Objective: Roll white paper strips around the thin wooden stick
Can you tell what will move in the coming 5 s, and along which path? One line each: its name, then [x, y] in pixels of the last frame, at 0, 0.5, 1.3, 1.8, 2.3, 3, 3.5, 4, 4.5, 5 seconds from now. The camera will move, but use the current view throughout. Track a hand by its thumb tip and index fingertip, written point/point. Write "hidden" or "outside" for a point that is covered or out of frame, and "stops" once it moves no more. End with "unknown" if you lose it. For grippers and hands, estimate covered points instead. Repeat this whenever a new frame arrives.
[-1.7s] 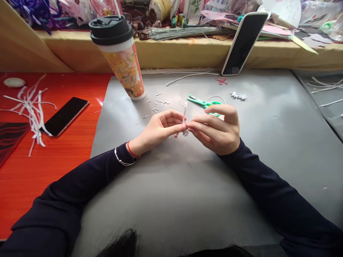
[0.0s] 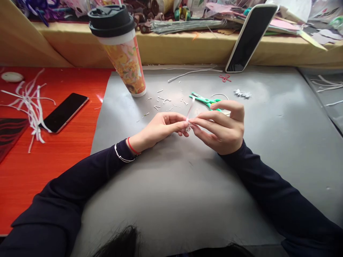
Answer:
thin wooden stick: hidden hidden [208, 121] [208, 121] hidden hidden [219, 123] [216, 122] hidden hidden

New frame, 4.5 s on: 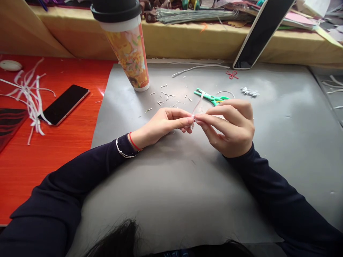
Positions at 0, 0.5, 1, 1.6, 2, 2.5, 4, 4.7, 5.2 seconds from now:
thin wooden stick: hidden hidden hidden hidden [212, 109] [207, 106] [227, 127] [229, 125] [231, 127]
right hand: [199, 122]/[195, 117] [197, 126]/[198, 119] [196, 125]/[198, 122] [198, 124]/[194, 118] [197, 127]/[198, 124] [202, 121]/[198, 113] [201, 126]/[198, 118] [207, 122]/[200, 118] [210, 121]/[203, 117]

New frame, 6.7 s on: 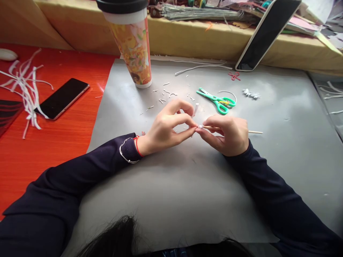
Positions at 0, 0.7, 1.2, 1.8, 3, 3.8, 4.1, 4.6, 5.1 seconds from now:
right hand: [198, 131]/[203, 125] [199, 130]/[204, 124] [201, 129]/[203, 123] [206, 125]/[201, 120] [205, 123]/[203, 120] [204, 125]/[199, 119] [204, 124]/[200, 119] [205, 124]/[202, 121] [204, 123]/[203, 120]

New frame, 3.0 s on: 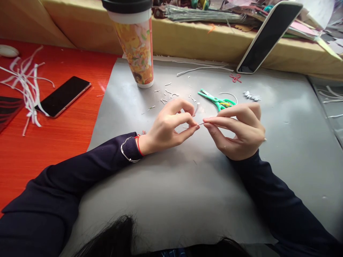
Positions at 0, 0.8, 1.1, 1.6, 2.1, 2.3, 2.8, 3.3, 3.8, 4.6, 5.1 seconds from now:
white paper strip piece with curled ends: [197, 119] [197, 118] [196, 119] [197, 119] [197, 119] [197, 119] [197, 119] [198, 120] [198, 120] [191, 123] [188, 116]
thin wooden stick: hidden [228, 136] [228, 136] [228, 136] [228, 136] [228, 136] [228, 136] [228, 136] [228, 136] [228, 136] [245, 130]
left hand: [198, 127]/[194, 128] [198, 125]/[194, 127] [198, 126]/[193, 127] [198, 128]/[195, 128] [199, 127]/[194, 128] [199, 127]/[194, 128] [200, 128]/[194, 128] [201, 129]/[195, 129] [200, 129]/[197, 129] [199, 120]/[199, 116] [196, 110]/[196, 106]
right hand: [207, 124]/[205, 121] [206, 126]/[201, 119] [206, 125]/[202, 120] [207, 124]/[204, 121] [206, 124]/[205, 121] [205, 124]/[205, 121] [205, 126]/[205, 121] [205, 127]/[205, 122] [204, 126]/[206, 124] [196, 131]/[197, 123] [213, 118]/[211, 116]

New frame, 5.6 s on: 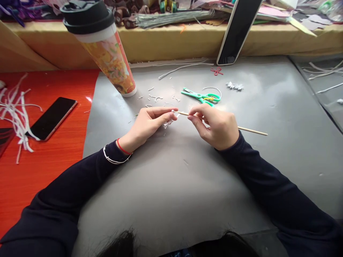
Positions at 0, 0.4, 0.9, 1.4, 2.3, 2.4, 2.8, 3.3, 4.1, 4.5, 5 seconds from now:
white paper strip piece with curled ends: [170, 120] [171, 125] [173, 127] [176, 127] [175, 128] [175, 128] [174, 127] [176, 128] [175, 129] [172, 132] [172, 131]
thin wooden stick: [222, 124] [223, 123] [216, 129] [218, 127] [225, 123] [224, 123] [221, 124] [216, 125] [221, 126] [215, 127] [218, 126]
left hand: [176, 113]/[179, 111] [177, 118]/[179, 114] [179, 121]/[180, 119] [178, 119]/[179, 122] [175, 120]/[177, 123] [174, 120]/[177, 124] [175, 119]/[176, 122] [178, 120]/[178, 124] [181, 120]/[179, 125] [177, 123]/[175, 127] [177, 123]/[177, 127]
right hand: [192, 117]/[191, 115] [192, 119]/[190, 117] [189, 123]/[178, 116] [192, 122]/[179, 116] [197, 123]/[177, 118] [197, 122]/[177, 118] [193, 122]/[175, 116] [190, 123]/[177, 115] [190, 123]/[178, 117] [186, 126]/[175, 121] [185, 125]/[176, 121]

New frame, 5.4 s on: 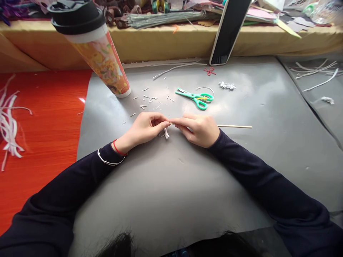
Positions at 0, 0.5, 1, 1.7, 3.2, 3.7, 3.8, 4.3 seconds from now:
thin wooden stick: [211, 125] [212, 124] [212, 124] [210, 125] [209, 117] [213, 118] [214, 117] [218, 116]
right hand: [179, 126]/[170, 122] [182, 123]/[170, 119] [181, 125]/[172, 122] [180, 124]/[178, 120] stops

